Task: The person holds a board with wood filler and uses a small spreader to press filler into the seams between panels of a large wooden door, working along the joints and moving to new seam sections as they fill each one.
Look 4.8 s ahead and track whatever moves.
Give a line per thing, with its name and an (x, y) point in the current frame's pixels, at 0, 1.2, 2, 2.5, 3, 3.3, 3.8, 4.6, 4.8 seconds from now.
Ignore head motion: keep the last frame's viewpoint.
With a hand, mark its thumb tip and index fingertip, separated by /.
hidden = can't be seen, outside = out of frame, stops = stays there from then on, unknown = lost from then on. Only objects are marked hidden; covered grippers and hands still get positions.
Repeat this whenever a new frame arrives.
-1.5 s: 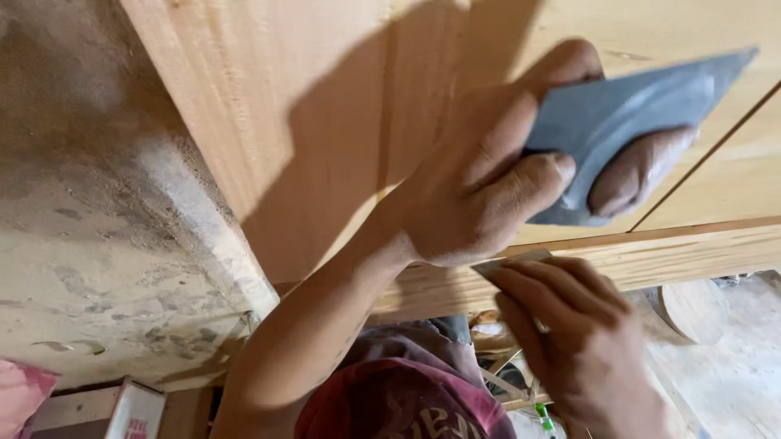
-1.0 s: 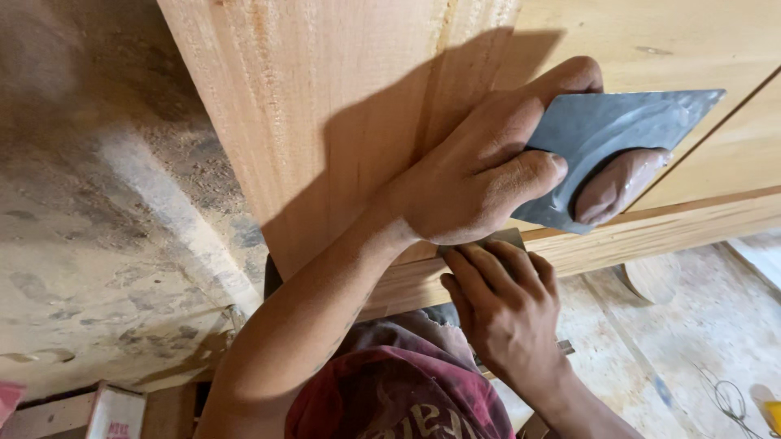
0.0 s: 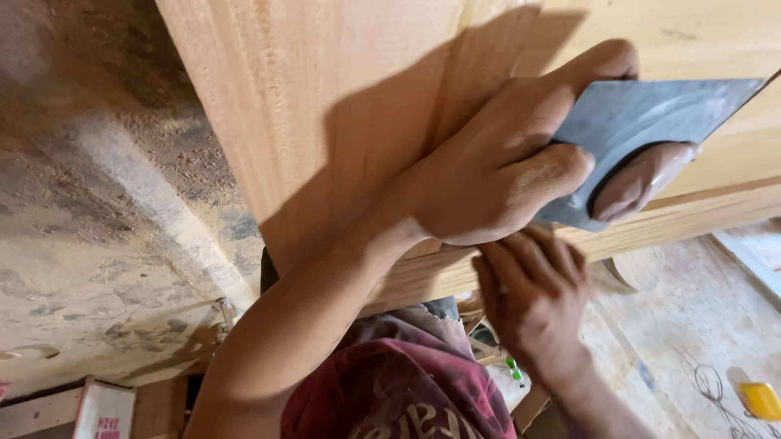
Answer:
gray metal plate with pink filler: (635, 144) (597, 183) (597, 208) (590, 208) (590, 221) (594, 217) (530, 194) (555, 242) (546, 223)
small dark putty spreader: (531, 232) (524, 273) (516, 267) (463, 279) (472, 320) (518, 262) (490, 270) (465, 297) (542, 346)
left hand: (570, 159)/(615, 88) (544, 197)/(581, 147) (571, 235)/(617, 211) (541, 230)/(571, 212) (533, 239)/(558, 227) (520, 224)/(567, 183) (473, 207)/(509, 129) (497, 252)/(520, 223) (501, 240)/(524, 201)
right hand: (478, 257)/(482, 235) (498, 271)/(505, 273) (502, 268)/(503, 253) (428, 291)/(430, 275) (457, 323)/(461, 315) (502, 265)/(514, 250) (495, 278)/(506, 288) (453, 303)/(450, 297) (526, 367)/(521, 342)

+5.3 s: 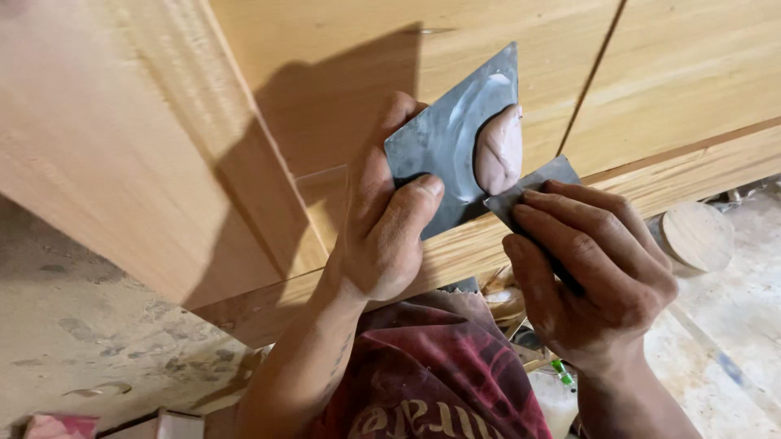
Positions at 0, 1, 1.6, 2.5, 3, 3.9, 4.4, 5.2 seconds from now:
gray metal plate with pink filler: (461, 140) (533, 140) (509, 117) (517, 117) (506, 127) (519, 132) (515, 135) (540, 144)
small dark putty spreader: (537, 198) (532, 241) (483, 220) (505, 220) (477, 231) (549, 222) (538, 230) (466, 259)
left hand: (432, 181)/(440, 136) (499, 165)/(501, 138) (462, 142)/(474, 109) (473, 140)/(497, 85) (459, 144)/(485, 89) (470, 151)/(497, 100) (468, 147)/(500, 87) (492, 161)/(534, 108)
right hand: (513, 223)/(525, 207) (526, 263)/(521, 246) (445, 252)/(445, 233) (494, 231)/(494, 218) (476, 238)/(482, 232) (526, 222)/(543, 215) (528, 220)/(536, 218) (453, 257)/(461, 253)

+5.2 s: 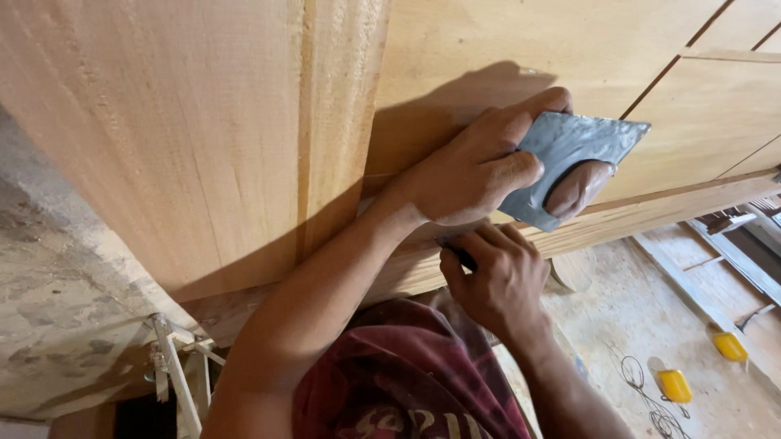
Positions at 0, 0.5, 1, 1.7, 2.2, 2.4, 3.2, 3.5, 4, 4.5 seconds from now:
gray metal plate with pink filler: (567, 165) (564, 170) (551, 170) (539, 169) (537, 168) (515, 168) (506, 172) (520, 182) (498, 176) (483, 171)
small dark putty spreader: (460, 252) (529, 251) (503, 239) (517, 243) (534, 237) (517, 228) (516, 228) (548, 232) (496, 248) (559, 223)
left hand: (528, 170)/(564, 134) (533, 174)/(559, 145) (516, 170)/(549, 129) (498, 166)/(529, 109) (488, 172)/(514, 122) (471, 173)/(498, 102) (464, 172)/(491, 110) (480, 185)/(504, 148) (453, 175)/(485, 116) (434, 172)/(469, 107)
right hand: (449, 249)/(455, 247) (509, 248)/(511, 237) (494, 245)/(498, 236) (509, 239)/(510, 232) (509, 237)/(516, 236) (511, 239)/(519, 243) (514, 235)/(512, 235) (532, 235)/(535, 226) (468, 254)/(477, 252) (526, 233)/(529, 225)

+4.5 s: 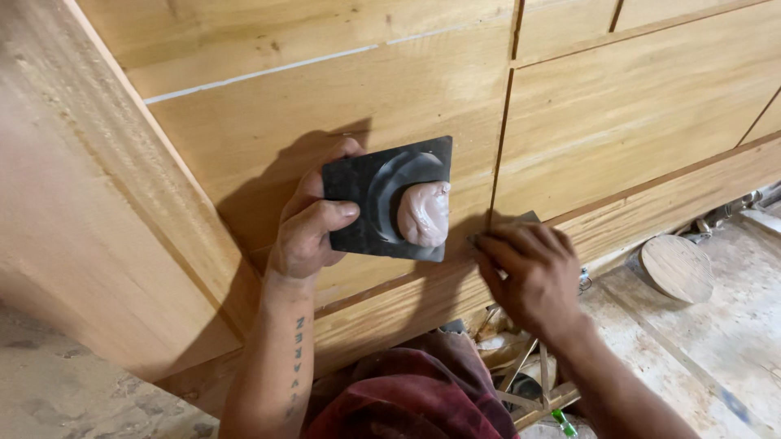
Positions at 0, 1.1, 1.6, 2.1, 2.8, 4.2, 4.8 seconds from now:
gray metal plate with pink filler: (390, 201) (370, 202) (433, 216) (431, 227) (436, 223) (389, 241) (394, 240)
small dark putty spreader: (506, 232) (497, 271) (545, 243) (533, 282) (532, 273) (499, 258) (552, 268)
left hand: (339, 213)/(359, 150) (323, 218)/(341, 153) (403, 232)/(401, 189) (400, 236)/(402, 203) (407, 232)/(409, 192) (341, 251)/(366, 204) (362, 249)/(379, 227)
right hand: (473, 249)/(478, 240) (482, 268)/(487, 269) (605, 220)/(553, 205) (526, 286)/(507, 272) (528, 311)/(530, 283) (469, 276)/(473, 265) (529, 273)/(519, 261)

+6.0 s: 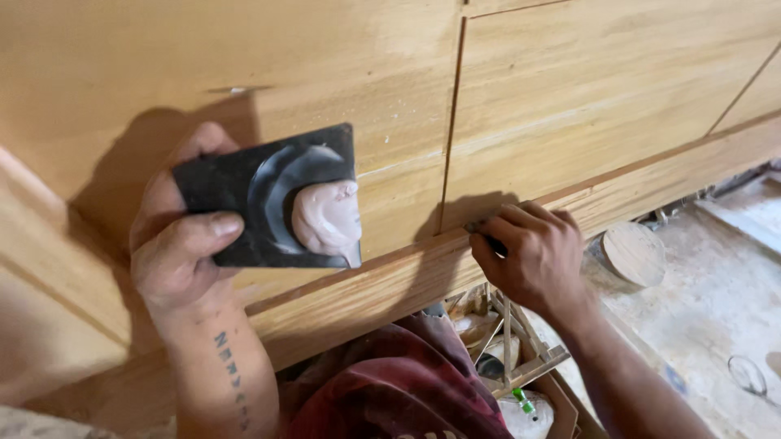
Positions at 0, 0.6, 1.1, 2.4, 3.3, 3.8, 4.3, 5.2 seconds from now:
gray metal plate with pink filler: (278, 201) (363, 243) (362, 239) (478, 199) (571, 142) (558, 142) (558, 134) (553, 158)
small dark putty spreader: (491, 237) (515, 212) (537, 212) (609, 192) (548, 210) (524, 238) (563, 208) (574, 214)
left hand: (212, 227)/(238, 196) (315, 250)/(350, 204) (324, 247)/(354, 218) (456, 227)/(432, 172) (540, 167)/(542, 144) (525, 169)/(531, 143) (529, 157)/(527, 136) (517, 191)/(519, 155)
right hand: (472, 229)/(482, 228) (493, 230)/(499, 222) (514, 209)/(520, 209) (589, 240)/(598, 218) (528, 241)/(523, 220) (511, 240)/(505, 241) (530, 217)/(531, 208) (562, 211)/(569, 212)

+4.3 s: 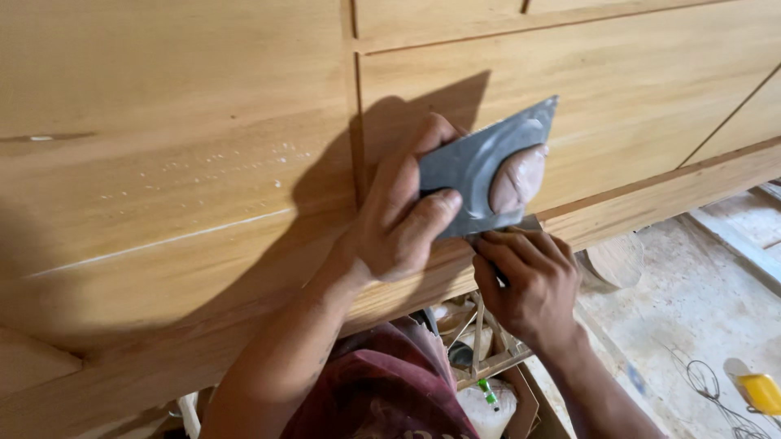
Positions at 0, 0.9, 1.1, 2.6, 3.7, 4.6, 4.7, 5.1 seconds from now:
gray metal plate with pink filler: (486, 174) (486, 195) (419, 204) (415, 229) (426, 226) (376, 232) (380, 231) (330, 246)
small dark putty spreader: (506, 239) (524, 240) (539, 235) (474, 268) (508, 248) (493, 248) (494, 245) (472, 251)
left hand: (451, 197)/(455, 171) (442, 230)/(451, 187) (382, 246)/(379, 197) (378, 274)/(375, 217) (384, 267)/(383, 206) (333, 276)/(336, 220) (337, 277)/(343, 223) (286, 299)/(288, 232)
right hand: (472, 244)/(475, 235) (512, 237)/(520, 237) (525, 240)/(531, 235) (447, 267)/(460, 259) (490, 245)/(495, 235) (457, 264)/(461, 254) stops

